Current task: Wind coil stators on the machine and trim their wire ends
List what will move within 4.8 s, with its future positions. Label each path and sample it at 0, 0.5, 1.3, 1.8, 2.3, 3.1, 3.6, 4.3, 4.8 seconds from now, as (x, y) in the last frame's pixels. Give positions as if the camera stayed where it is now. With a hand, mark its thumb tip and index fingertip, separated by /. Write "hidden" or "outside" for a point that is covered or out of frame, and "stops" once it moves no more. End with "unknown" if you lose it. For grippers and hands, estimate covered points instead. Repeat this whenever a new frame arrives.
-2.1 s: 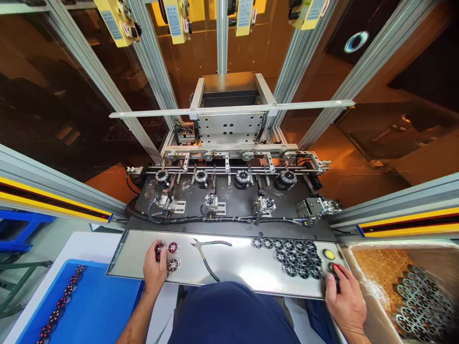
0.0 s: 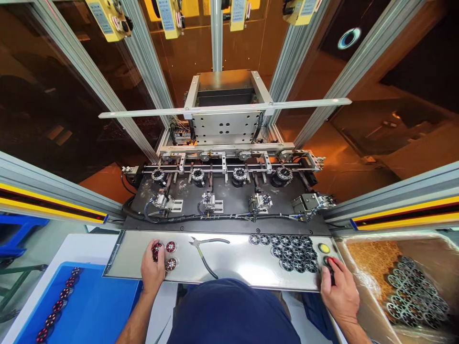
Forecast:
left hand: (162, 248)/(156, 240) (162, 248)/(156, 240) (162, 248)/(156, 240) (162, 248)/(156, 240) (154, 252)/(149, 243) (116, 268)/(116, 259) (114, 228)/(120, 219) (161, 186)/(161, 176) (159, 188)/(161, 176)
right hand: (324, 269)/(327, 259) (324, 269)/(327, 259) (323, 269)/(327, 258) (325, 279)/(328, 263) unknown

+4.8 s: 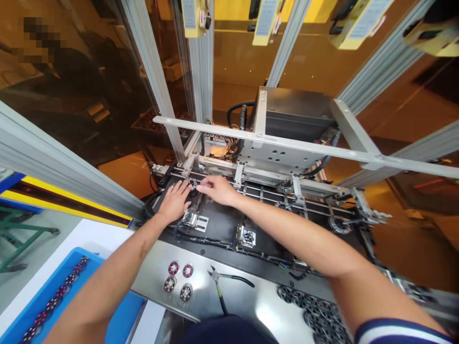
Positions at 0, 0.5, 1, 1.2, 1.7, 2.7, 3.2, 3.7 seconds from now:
left hand: (188, 201)/(192, 188) (189, 200)/(185, 184) (234, 214)/(237, 199) (234, 212)/(236, 199) (233, 214)/(237, 199) (283, 231)/(287, 214) (286, 232)/(289, 212) (283, 233)/(291, 213)
right hand: (200, 189)/(204, 189) (235, 208)/(234, 203) (235, 195)/(238, 193) (237, 191)/(241, 190) (232, 190)/(234, 189) (293, 211)/(292, 206) (292, 208)/(292, 206) unknown

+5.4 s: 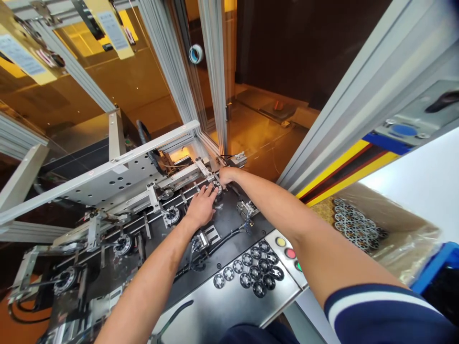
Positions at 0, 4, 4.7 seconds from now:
left hand: (212, 211)/(218, 190) outside outside
right hand: (211, 179)/(213, 175) (301, 301)/(298, 268) (300, 301)/(307, 281)

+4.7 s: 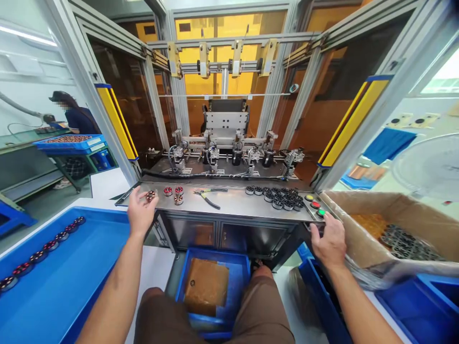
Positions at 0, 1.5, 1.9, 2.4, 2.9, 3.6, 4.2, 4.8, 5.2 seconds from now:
copper-wound stator: (150, 196) (205, 294) (211, 300) (208, 303) (210, 306) (213, 315) (216, 318) (210, 309) (213, 313)
left hand: (160, 199)/(142, 188) (210, 308)/(190, 268) (212, 315)/(201, 272) (212, 320)/(196, 270) (211, 324)/(204, 283) (219, 330)/(212, 296) (219, 333)/(215, 300) (218, 326)/(210, 292) (219, 330)/(214, 295)
right hand: (312, 225)/(326, 214) outside (224, 301)/(228, 315) (227, 337)/(234, 342) (225, 304)/(231, 314) (226, 312)/(228, 320) (228, 297)/(230, 307) (225, 313)/(225, 321) (228, 310)/(228, 320)

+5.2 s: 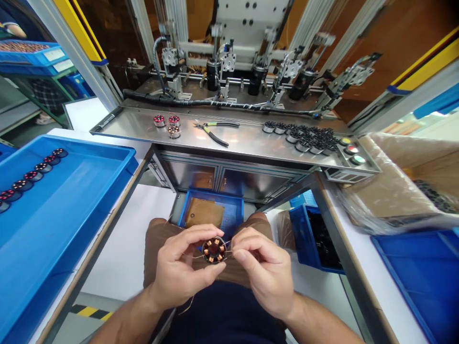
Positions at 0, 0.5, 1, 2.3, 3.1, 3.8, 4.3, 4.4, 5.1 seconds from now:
copper-wound stator: (214, 250) (209, 250) (213, 250) (223, 255) (226, 239) (230, 254) (232, 249) (230, 246) (229, 252)
left hand: (221, 264)/(218, 235) (212, 266)/(221, 238) (216, 264)/(221, 235) (234, 275)/(222, 240) (217, 250)/(229, 232) (202, 289)/(208, 239) (225, 266)/(227, 245) (228, 272)/(224, 245) (221, 264)/(224, 246)
right hand: (234, 249)/(233, 258) (236, 258)/(232, 249) (235, 270)/(229, 270) (247, 267)/(240, 265) (243, 245)/(239, 252) (248, 250)/(244, 259) (253, 252)/(248, 262) (247, 246)/(246, 261) (242, 237)/(242, 255)

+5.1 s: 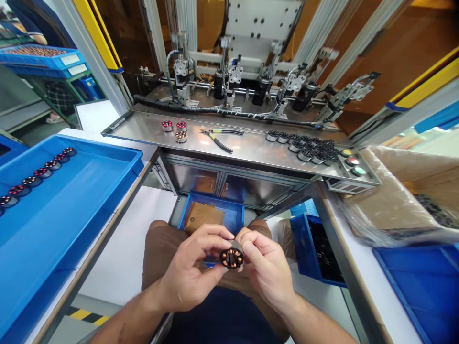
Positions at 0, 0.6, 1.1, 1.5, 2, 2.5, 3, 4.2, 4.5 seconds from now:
copper-wound stator: (232, 255) (236, 255) (235, 257) (238, 266) (232, 260) (234, 248) (239, 245) (238, 243) (246, 248)
left hand: (223, 267)/(228, 248) (235, 258)/(241, 249) (233, 267)/(235, 246) (211, 242)/(235, 242) (213, 259)/(219, 237) (222, 262)/(223, 233) (236, 261)/(243, 236) (235, 261)/(232, 238) (240, 269)/(234, 226)
right hand: (245, 242)/(244, 259) (257, 272)/(253, 270) (252, 268)/(249, 263) (256, 262)/(251, 267) (258, 256)/(253, 265) (263, 248)/(258, 258) (268, 248)/(263, 259) (264, 251)/(234, 258) (241, 262)/(250, 236)

